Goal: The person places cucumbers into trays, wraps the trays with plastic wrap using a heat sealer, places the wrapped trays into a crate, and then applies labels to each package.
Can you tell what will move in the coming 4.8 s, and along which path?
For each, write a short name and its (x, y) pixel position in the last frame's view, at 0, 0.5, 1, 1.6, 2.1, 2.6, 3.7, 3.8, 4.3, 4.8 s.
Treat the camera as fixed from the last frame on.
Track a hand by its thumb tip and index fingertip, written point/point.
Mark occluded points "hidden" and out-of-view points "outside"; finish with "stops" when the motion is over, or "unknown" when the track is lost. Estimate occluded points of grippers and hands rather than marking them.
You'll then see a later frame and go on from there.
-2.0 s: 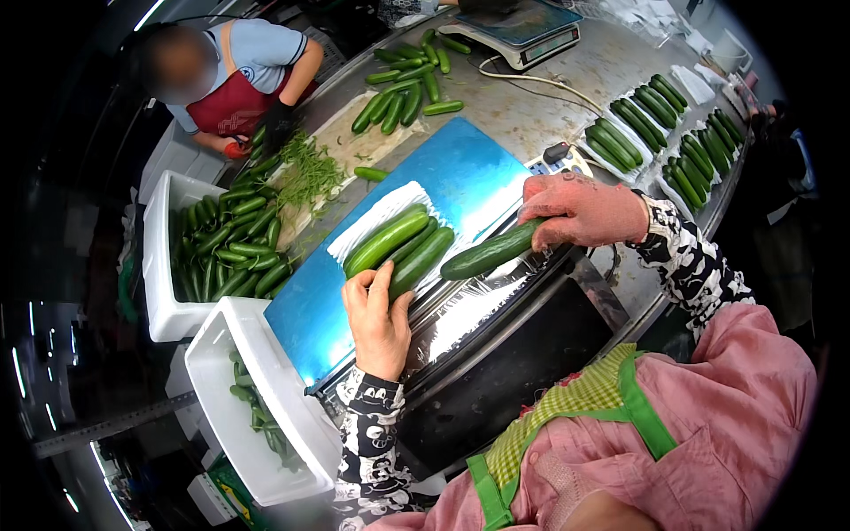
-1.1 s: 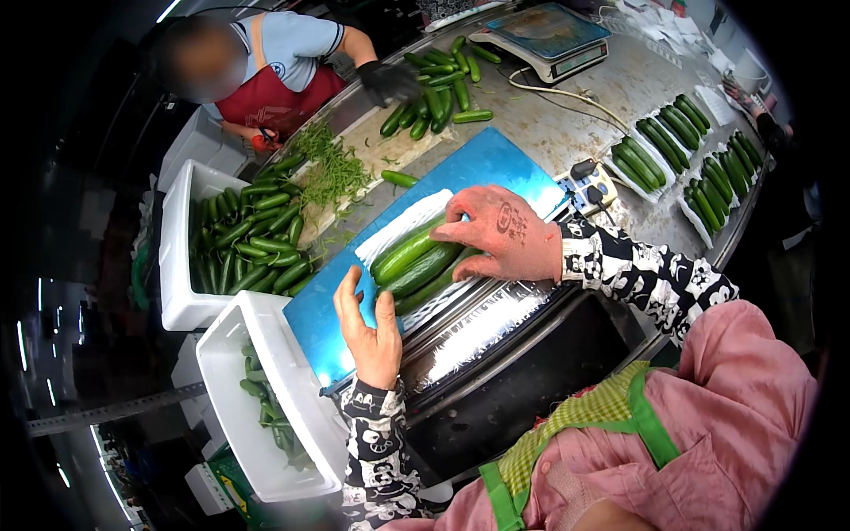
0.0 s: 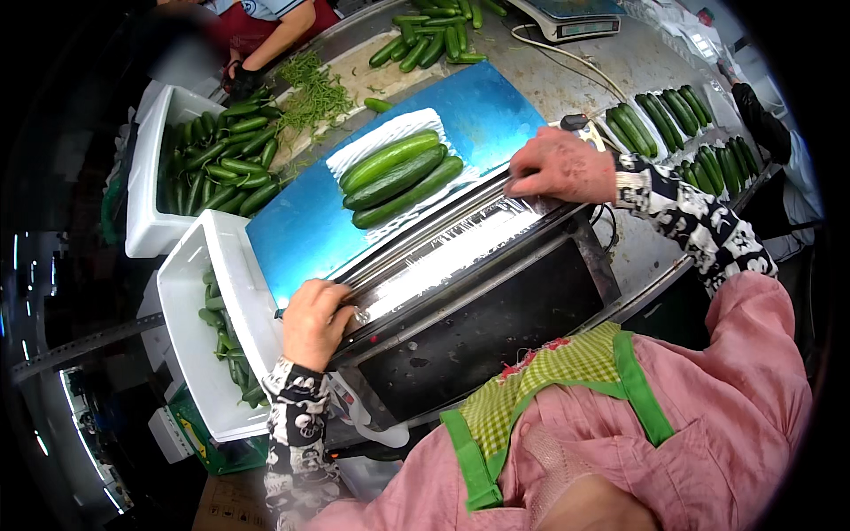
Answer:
dark green cucumber: (394, 178) (394, 178) (394, 178) (392, 192) (534, 284) (490, 394) hidden hidden hidden hidden
white tray of cucumbers: (393, 174) (393, 174) (393, 186) (387, 187) (532, 302) (507, 393) (398, 488) (396, 483) (419, 454) hidden
clear plastic wrap: (438, 259) (383, 140) (399, 203) (413, 236) (507, 246) (272, 265) stops
left hand: (350, 307)/(344, 296) (200, 225)/(208, 214) (323, 195)/(325, 179) (317, 194)/(325, 186) (445, 295)/(451, 273) (445, 429)/(445, 410) (375, 508)/(370, 487) (370, 503)/(371, 493) (394, 467)/(394, 470) (380, 451)/(370, 465)
right hand: (534, 191)/(516, 191) (550, 60)/(521, 37) (447, 136)/(448, 130) (429, 133)/(429, 132) (583, 235)/(579, 213) (508, 339)/(500, 334) (390, 466)/(386, 449) (396, 478)/(397, 464) (407, 485)/(407, 460) (362, 484)/(361, 457)

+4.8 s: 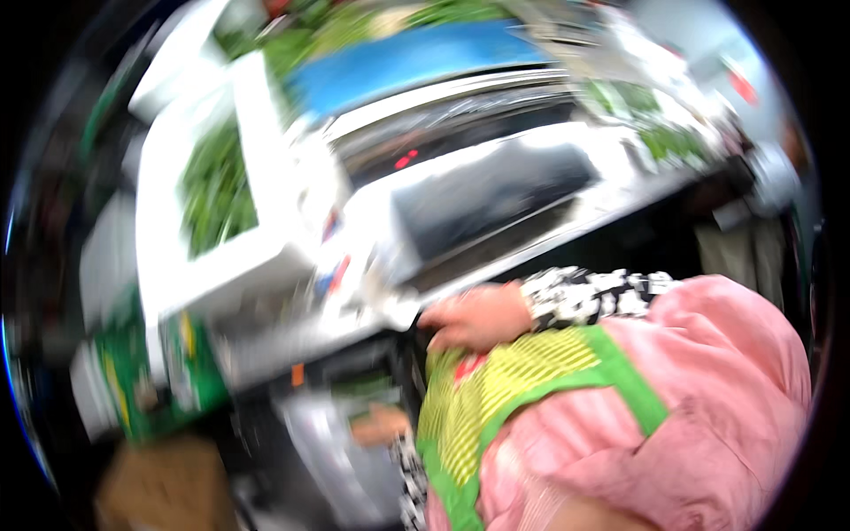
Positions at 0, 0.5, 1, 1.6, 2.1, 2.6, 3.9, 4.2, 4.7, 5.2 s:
white tray of cucumbers: (668, 164) (668, 164) (600, 156) (607, 151) (607, 149) (606, 157) (593, 139) (515, 75) (481, 84) (483, 87)
left hand: (370, 400)/(354, 421) (237, 310)/(212, 309) (515, 52)/(510, 64) (610, 133)/(591, 114) (581, 112)/(576, 118) (587, 134)/(576, 131) (590, 100)/(557, 89) (493, 40)/(469, 53) (461, 49)/(439, 71) (456, 53)/(453, 63)
right hand: (439, 351)/(426, 325) (641, 198)/(623, 212) (645, 159)/(642, 188) (642, 148)/(656, 179) (641, 150)/(656, 181) (641, 155)/(655, 184) (631, 131)/(631, 131) (549, 53)/(546, 57) (513, 51)/(513, 66) (511, 51)/(510, 67)

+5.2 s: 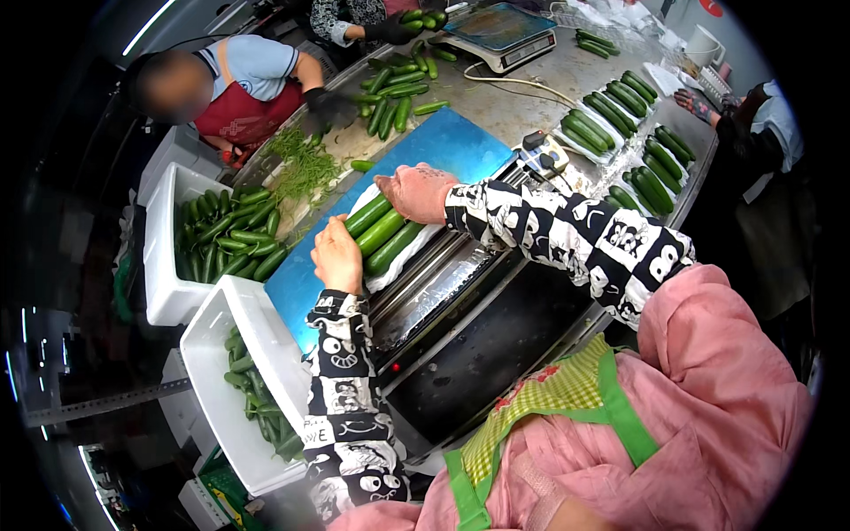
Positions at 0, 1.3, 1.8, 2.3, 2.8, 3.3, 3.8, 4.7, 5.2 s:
white tray of cucumbers: (382, 232) (388, 225) (384, 237) (504, 272) (497, 402) (494, 457) (427, 527) (385, 502) hidden
clear plastic wrap: (445, 288) (378, 223) (404, 269) (477, 249) (439, 288) stops
left hand: (331, 219)/(342, 217) (322, 241)/(321, 232) (326, 255)/(332, 247) (414, 271)/(425, 263) (440, 436)/(446, 417) (507, 462)/(471, 430) outside/(395, 514) (366, 502)/(370, 506) (372, 462)/(352, 470)
right hand: (379, 182)/(402, 184) (414, 170)/(411, 167) (408, 185)/(411, 180) (542, 194)/(534, 170) (493, 342)/(486, 343) (432, 418)/(396, 400) (455, 515)/(459, 508) (449, 514)/(444, 497) (459, 513)/(463, 493)

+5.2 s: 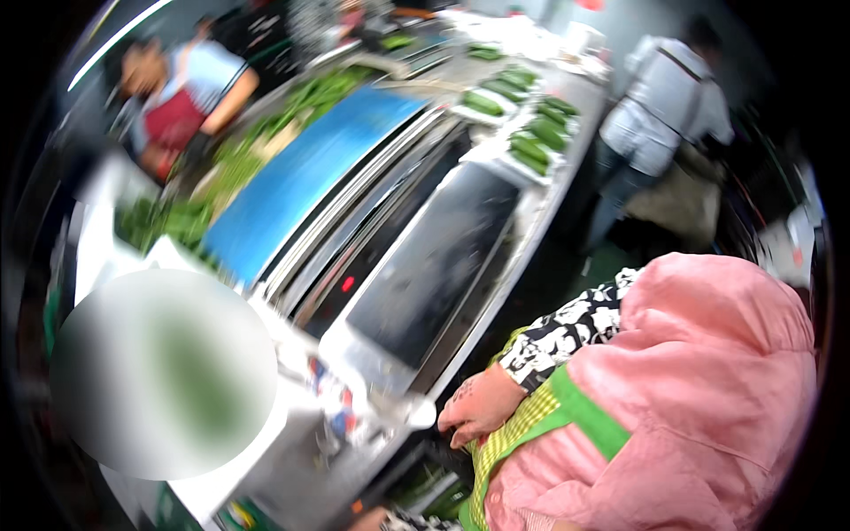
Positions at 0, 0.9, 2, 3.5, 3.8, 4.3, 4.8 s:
white tray of cucumbers: (529, 153) (520, 175) (491, 95) (332, 165) stops
clear plastic wrap: (377, 236) (377, 236) (377, 236) (377, 236) (384, 233) (300, 138) (341, 224)
left hand: (341, 454)/(322, 468) (515, 121)/(497, 132) (447, 73)/(435, 82) (277, 249)/(271, 249) (320, 276)/(315, 260) (214, 173)/(217, 173) (278, 210)/(277, 209)
right hand: (459, 446)/(453, 430) (539, 188)/(539, 189) (495, 84)/(506, 81) (391, 137)/(376, 133) (428, 156)/(419, 158) (358, 71)/(338, 66) (345, 142)/(343, 145)

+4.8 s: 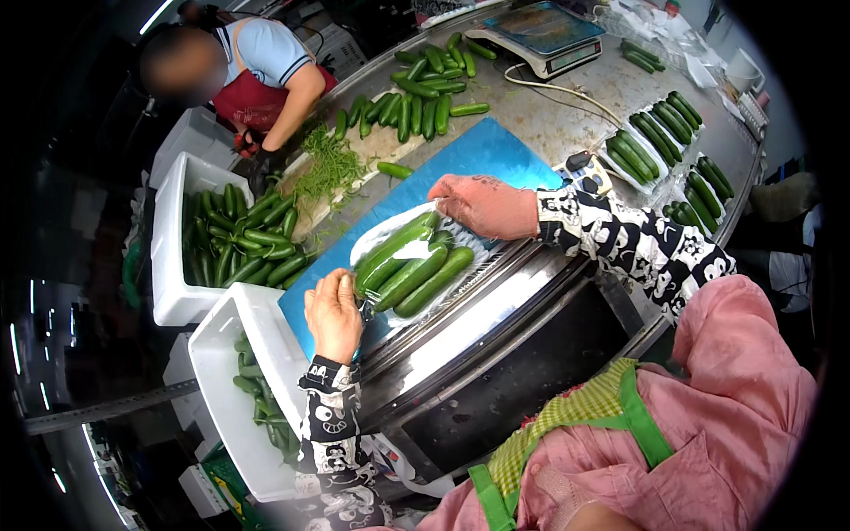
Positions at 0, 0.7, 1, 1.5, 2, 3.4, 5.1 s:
white tray of cucumbers: (410, 264) (559, 354) (530, 409) (548, 472) (528, 504) (399, 513) hidden
white tray of cucumbers: (687, 219) (687, 219) (687, 219) (687, 219) (687, 219) (687, 219) (644, 247)
clear plastic wrap: (425, 285) (529, 301) (470, 315) stops
left hand: (345, 278)/(346, 272) (476, 349)/(470, 327) (459, 426)/(456, 414) (562, 475)/(526, 438) (539, 501)/(481, 461) (387, 513)/(388, 527) (632, 216)/(604, 235)
right hand: (439, 204)/(437, 199) (605, 285)/(598, 257) (549, 344)/(548, 350) (522, 434)/(518, 421) (521, 467)/(519, 467) outside/(451, 515) (664, 238)/(666, 247)

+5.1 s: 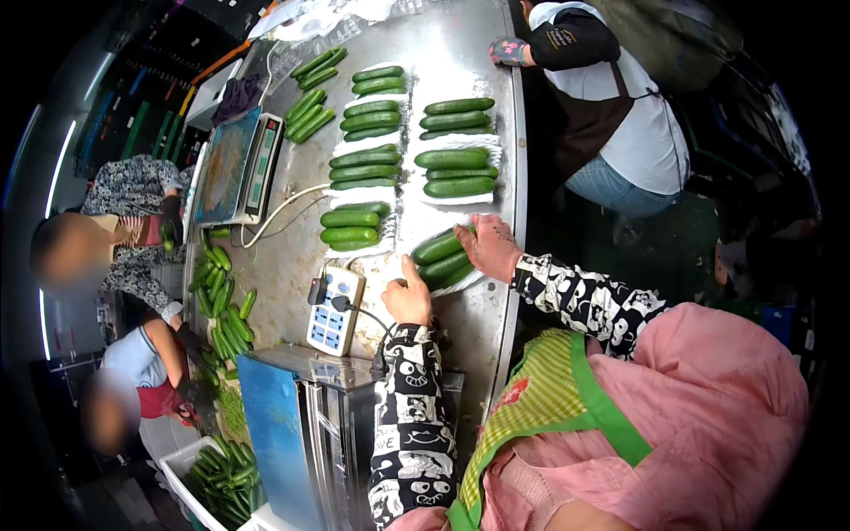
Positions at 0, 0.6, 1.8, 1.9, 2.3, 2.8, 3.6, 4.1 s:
white tray of cucumbers: (448, 258) (422, 273) (287, 463) (287, 456) (287, 456) (287, 456) (289, 473) (418, 474)
clear plastic wrap: (354, 437) (354, 437) (354, 437) (354, 437) (351, 444) (279, 431) (324, 464) (369, 471)
left hand: (406, 256)/(407, 284) (376, 266)/(363, 283) (272, 476)/(266, 464) (297, 494)/(286, 487) (340, 502)/(334, 500) (265, 471)/(258, 467) (268, 502)/(271, 497) (378, 504)/(377, 501)
right hand: (458, 232)/(477, 221) (431, 231)/(436, 218) (262, 444)/(252, 425) (281, 425)/(264, 413) (339, 420)/(333, 428) (253, 424)/(246, 422) (262, 432)/(269, 428) (404, 440)/(406, 431)

